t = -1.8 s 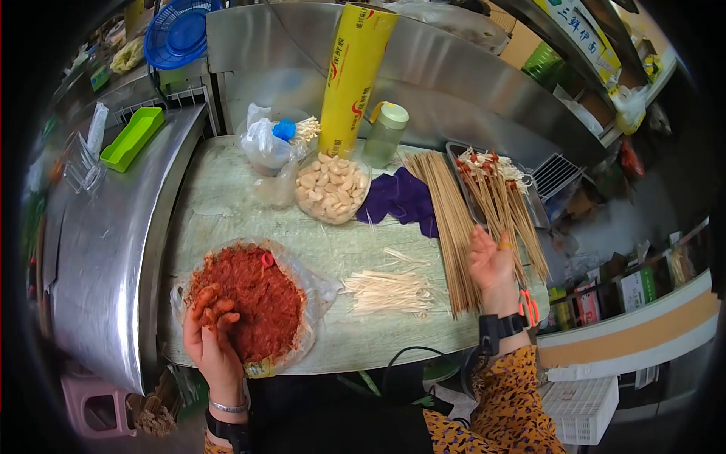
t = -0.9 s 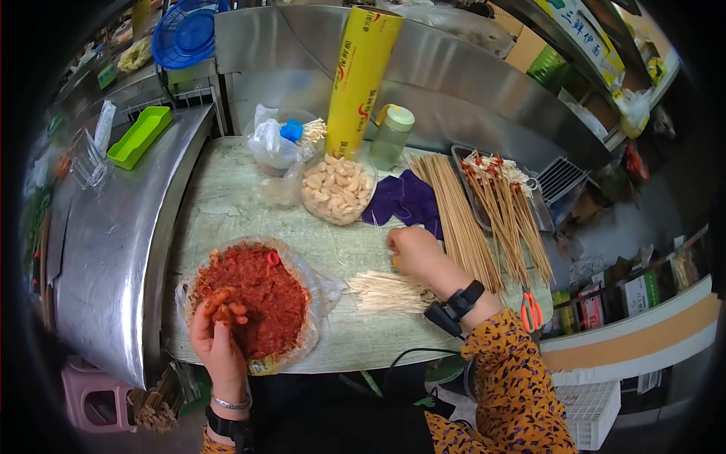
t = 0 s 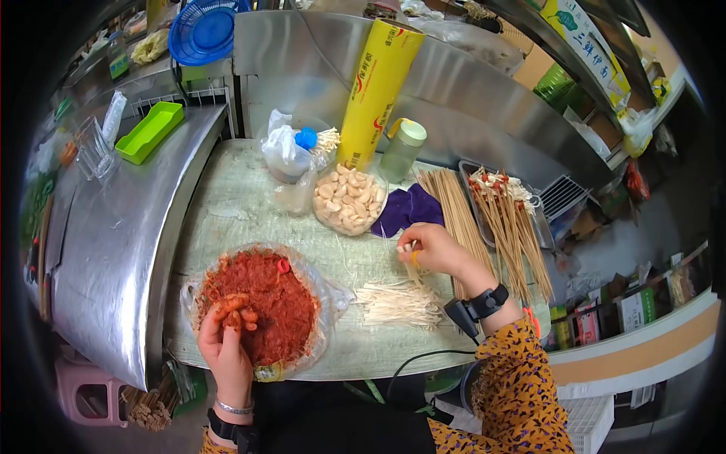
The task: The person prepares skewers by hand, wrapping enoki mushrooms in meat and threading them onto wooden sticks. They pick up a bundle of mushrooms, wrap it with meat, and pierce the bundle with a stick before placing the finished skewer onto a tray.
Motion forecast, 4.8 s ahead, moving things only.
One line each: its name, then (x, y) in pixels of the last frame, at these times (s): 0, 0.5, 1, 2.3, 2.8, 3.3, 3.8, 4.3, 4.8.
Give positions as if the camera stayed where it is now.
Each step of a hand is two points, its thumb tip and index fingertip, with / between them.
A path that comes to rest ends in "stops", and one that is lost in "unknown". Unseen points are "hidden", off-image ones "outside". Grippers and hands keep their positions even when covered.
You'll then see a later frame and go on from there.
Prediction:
white enoki mushroom bundle: (408, 257) (426, 249) (432, 223) (398, 264) (350, 314) (329, 308) (332, 340) (291, 314) (291, 316)
left hand: (232, 321)/(234, 301) (233, 320)/(235, 301) (233, 318)/(235, 302) (243, 320)/(242, 300) (330, 337)/(335, 315) (305, 329)/(307, 314) (306, 354)/(307, 341) (272, 329)/(263, 317) (269, 332)/(261, 316)
right hand: (403, 254)/(402, 246) (439, 223)/(435, 222) (475, 203)/(464, 200) (419, 248)/(418, 241) (350, 318)/(350, 308) (336, 329)/(337, 292) (336, 353)/(335, 345) (423, 293)/(424, 288) (405, 263)/(408, 253)

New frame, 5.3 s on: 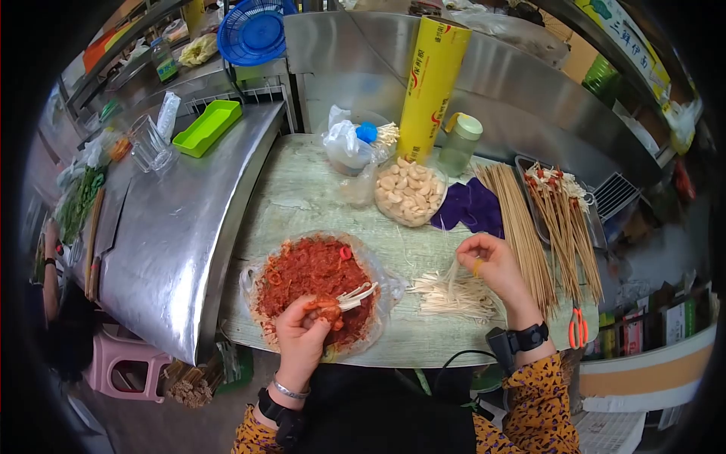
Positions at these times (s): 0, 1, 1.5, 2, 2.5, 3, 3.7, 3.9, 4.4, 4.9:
right hand: (460, 259)/(461, 253) (416, 322)/(419, 319) (475, 269)/(471, 267) (448, 293)/(450, 286) (438, 281)/(438, 274) (436, 276)/(434, 269) (513, 232)/(512, 227) (508, 232)/(507, 223) (499, 243)/(497, 241) (508, 257)/(509, 249)

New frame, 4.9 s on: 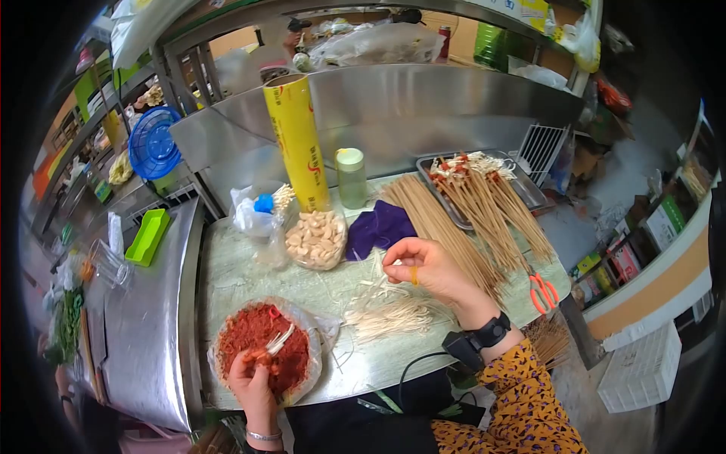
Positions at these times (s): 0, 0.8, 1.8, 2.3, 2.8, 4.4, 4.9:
white enoki mushroom bundle: (279, 340) (333, 324) (343, 335) (332, 321) (342, 333) hidden (309, 357)
red marinated meat slice: hidden hidden hidden hidden hidden (231, 350) (251, 356)
left hand: (263, 360)/(256, 350) (336, 346)/(333, 329) (314, 333)/(314, 323) (304, 337)/(302, 323) (308, 341)/(305, 323) (237, 360)/(240, 349) (249, 350)/(263, 347)
right hand: (389, 270)/(388, 262) (336, 323)/(329, 317) (355, 348)/(341, 337) (359, 329)/(348, 294) (327, 341)/(325, 328) (355, 358)/(356, 353) (317, 356)/(315, 347)

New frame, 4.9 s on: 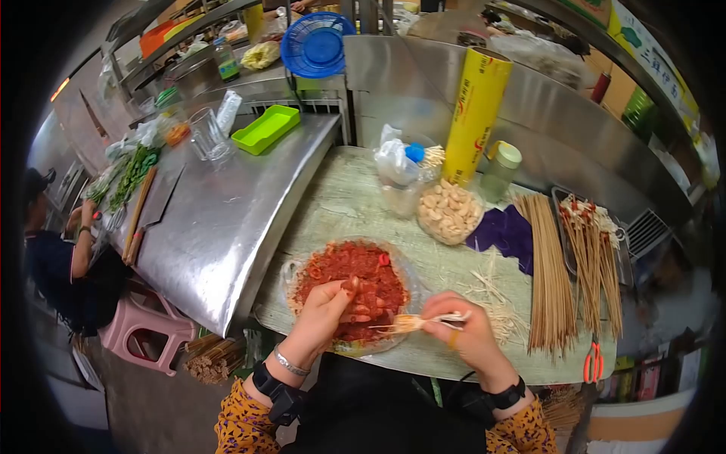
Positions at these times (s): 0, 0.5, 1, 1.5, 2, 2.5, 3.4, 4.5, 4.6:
white enoki mushroom bundle: (420, 322) (400, 308) (396, 296) (395, 294) (375, 264) (387, 281) (393, 281) (365, 262) (364, 262)
red marinated meat slice: (353, 294) (376, 310) (370, 307) (368, 306) (362, 288) (364, 294) (370, 295) (359, 290) (358, 289)
pair of wooden skewers: hidden hidden hidden hidden (494, 274) (477, 306) (487, 272) (479, 338) (479, 338)
left hand: (355, 288)/(370, 291) (375, 314)/(382, 302) (366, 310)/(368, 297) (361, 308)/(366, 297) (351, 291)/(354, 272) (359, 302)/(364, 286) (363, 300)/(370, 286) (344, 291)/(350, 278) (343, 291)/(349, 278)
right hand: (429, 324)/(432, 315) (394, 312)/(397, 301) (546, 269)/(551, 265) (559, 273)/(560, 274) (495, 269)/(488, 271) (452, 294)/(432, 304) (463, 261)/(447, 274) (454, 318)/(437, 320) (453, 319)/(436, 321)

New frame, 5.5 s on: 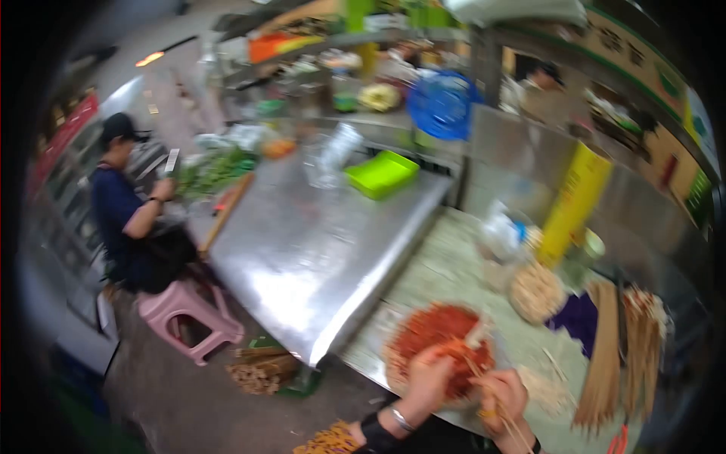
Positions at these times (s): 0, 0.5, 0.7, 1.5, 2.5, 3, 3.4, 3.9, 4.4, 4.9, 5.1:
white enoki mushroom bundle: (478, 333) (461, 316) (460, 318) (546, 303) hidden hidden hidden hidden hidden hidden hidden
red marinated meat slice: (464, 351) (446, 336) (444, 335) (531, 315) hidden hidden hidden hidden hidden hidden hidden
pair of wooden skewers: (499, 409) (502, 381) (507, 384) (578, 376) hidden hidden hidden hidden hidden hidden hidden
white enoki mushroom bundle: (554, 358) (554, 358) (554, 358) (554, 358) (554, 358) (547, 357) (576, 347) (561, 350) (580, 352) (532, 381) (523, 379)
left hand: (450, 361)/(457, 346) (438, 342)/(426, 317) (439, 343)/(426, 315) (435, 348)/(424, 318) (441, 351)/(437, 322) (443, 353)/(439, 327) (441, 354)/(439, 329) (442, 351)/(443, 331) (444, 355)/(448, 336) (514, 396)/(519, 380) (499, 385)/(509, 374)
right hand: (478, 389)/(480, 378) (519, 390)/(513, 383) (520, 390)/(514, 383) (591, 400)/(584, 389) (642, 337)/(634, 334) (548, 357)/(552, 352) (578, 342)/(579, 342) (562, 337)/(570, 336) (594, 343)/(595, 341) (528, 385)/(533, 378) (523, 385)/(527, 378)

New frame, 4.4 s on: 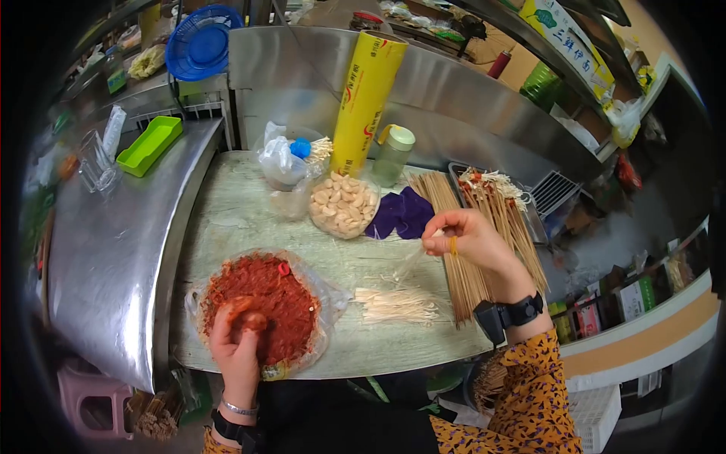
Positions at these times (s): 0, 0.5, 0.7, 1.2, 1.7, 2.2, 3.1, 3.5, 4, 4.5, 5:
white enoki mushroom bundle: (416, 257) (364, 312) (353, 313) (330, 322) (372, 331) (371, 337) (370, 338) (369, 338) (368, 339) (363, 336) (319, 334)
red marinated meat slice: hidden hidden hidden hidden hidden (239, 271) (221, 288) (216, 290) (225, 294) (257, 314) (293, 341)
left hand: (247, 324)/(240, 300) (349, 339)/(345, 320) (323, 335)/(329, 317) (315, 344)/(312, 320) (211, 323)/(213, 312) (241, 274)/(235, 268) (215, 288)/(223, 284) (217, 302)/(219, 287) (222, 300)/(227, 296) (257, 322)/(259, 317) (289, 346)/(294, 334)
right hand: (428, 243)/(428, 240) (351, 328)/(351, 318) (348, 327)/(346, 318) (331, 338)/(327, 320) (368, 336)/(372, 329) (368, 342)/(372, 336) (368, 342)/(372, 336) (368, 342)/(371, 336) (368, 344)/(371, 338) (366, 342)/(367, 334) (311, 343)/(313, 336)

